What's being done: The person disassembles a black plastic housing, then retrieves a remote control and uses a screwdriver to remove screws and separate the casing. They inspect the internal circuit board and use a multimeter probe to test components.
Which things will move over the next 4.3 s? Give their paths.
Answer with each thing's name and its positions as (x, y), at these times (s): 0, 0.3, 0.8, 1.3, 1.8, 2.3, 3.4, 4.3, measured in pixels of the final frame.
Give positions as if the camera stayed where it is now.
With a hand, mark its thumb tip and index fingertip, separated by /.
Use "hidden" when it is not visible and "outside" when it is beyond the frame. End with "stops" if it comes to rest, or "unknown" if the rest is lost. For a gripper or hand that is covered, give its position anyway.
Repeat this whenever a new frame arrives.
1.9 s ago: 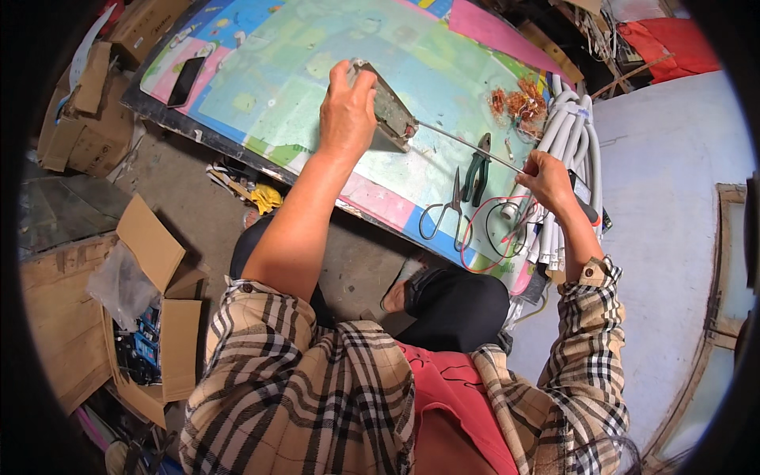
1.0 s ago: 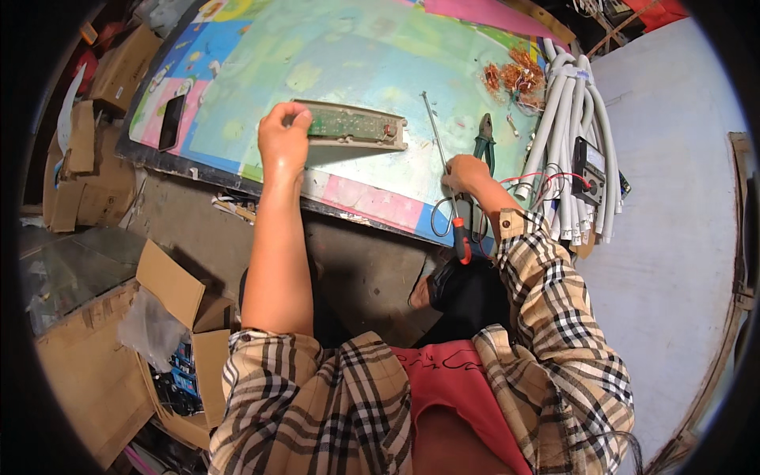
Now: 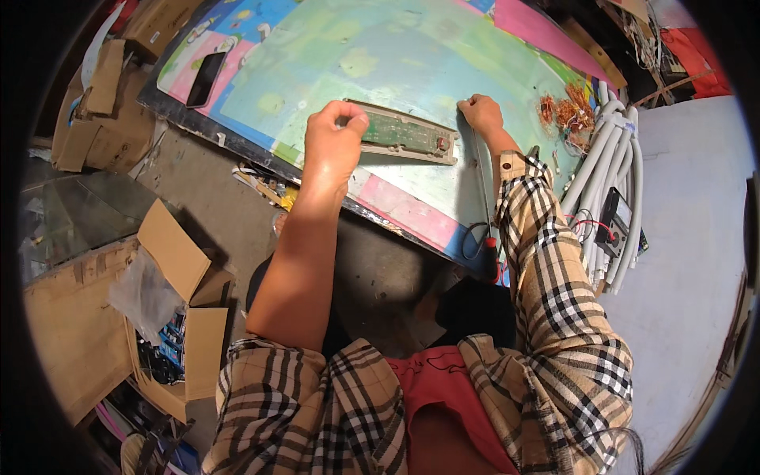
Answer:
beige plastic casing: (401, 134) (401, 134) (381, 130) (378, 131) (434, 142) (403, 136) (397, 129) (420, 131)
long circuit board: (404, 134) (405, 133) (382, 128) (379, 130) (432, 141) (402, 134) (461, 112) (502, 167)
left hand: (367, 117)/(365, 117) (369, 115)/(367, 116) (363, 113)/(363, 113) (361, 111)/(361, 111) (352, 110)/(358, 113) (351, 104)/(353, 105) (336, 106)/(341, 97) (348, 107)/(366, 93)
right hand: (465, 105)/(470, 107) (467, 94)/(470, 98) (406, 137)/(410, 132) (401, 141)/(409, 135) (364, 121)/(369, 118) (470, 99)/(471, 98) (458, 129)/(462, 103) (499, 180)/(513, 158)

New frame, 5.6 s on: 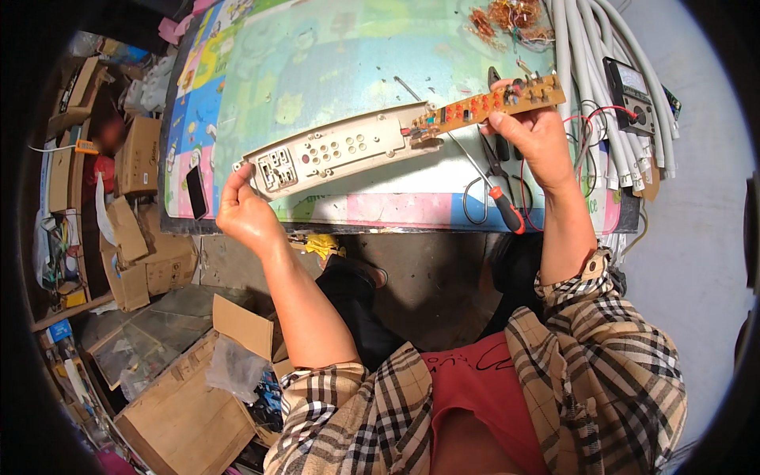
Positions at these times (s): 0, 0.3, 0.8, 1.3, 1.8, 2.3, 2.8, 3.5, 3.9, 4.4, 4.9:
beige plastic casing: (337, 150) (330, 144) (326, 149) (307, 143) (297, 141) (297, 136) (297, 138) (313, 149) (314, 158) stops
long circuit board: (489, 107) (491, 110) (518, 100) (509, 92) (486, 100) (475, 102) (472, 103) (454, 105) (429, 128) (408, 139) (335, 146)
left hand: (242, 180)/(247, 165) (239, 184)/(240, 169) (234, 188)/(234, 173) (233, 189)/(233, 176) (237, 188)/(236, 172) (243, 183)/(240, 166) (244, 182)/(240, 167) (270, 175)/(264, 171) (421, 165)/(401, 122) (411, 164)/(384, 112) (305, 144)/(319, 119)
right hand: (489, 122)/(492, 95) (503, 129)/(502, 93) (545, 93)/(530, 89) (529, 100)/(526, 74) (505, 116)/(505, 81) (491, 118)/(491, 85) (488, 120)/(488, 86) (480, 125)/(474, 93) (460, 144)/(447, 108) (450, 152)/(428, 123) (533, 110)/(533, 110)

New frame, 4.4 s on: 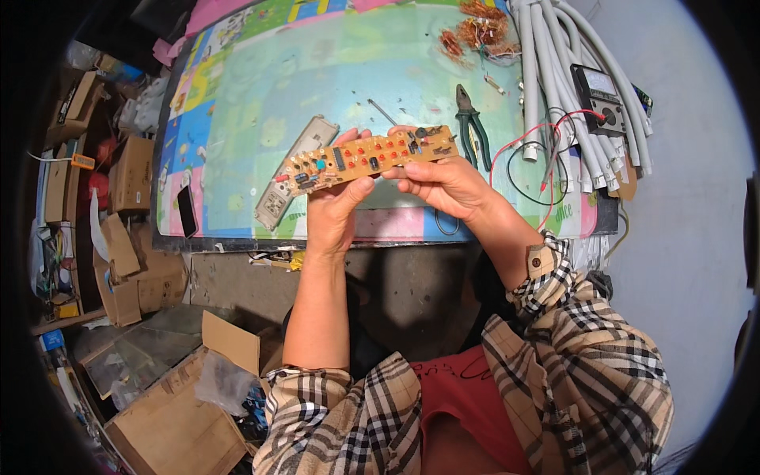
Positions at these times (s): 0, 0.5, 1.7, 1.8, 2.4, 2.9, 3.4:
long circuit board: (370, 157) (306, 166) (341, 190) (340, 190) (354, 183) (354, 173) (350, 175)
pair of multimeter probes: (551, 164) hidden (545, 151) (535, 140) (462, 115) (465, 134) (451, 153)
left hand: (372, 179)/(349, 132) (278, 165)/(292, 141) (318, 167)/(353, 153) (318, 167)/(354, 153) (325, 163)/(364, 145) (330, 160)/(360, 139) (328, 166)/(359, 140)
right hand: (409, 166)/(391, 141) (498, 121)/(499, 122) (533, 149)/(542, 149) (525, 139)/(532, 143) (453, 111)/(437, 101) (422, 137)/(415, 126) (406, 146)/(399, 141)

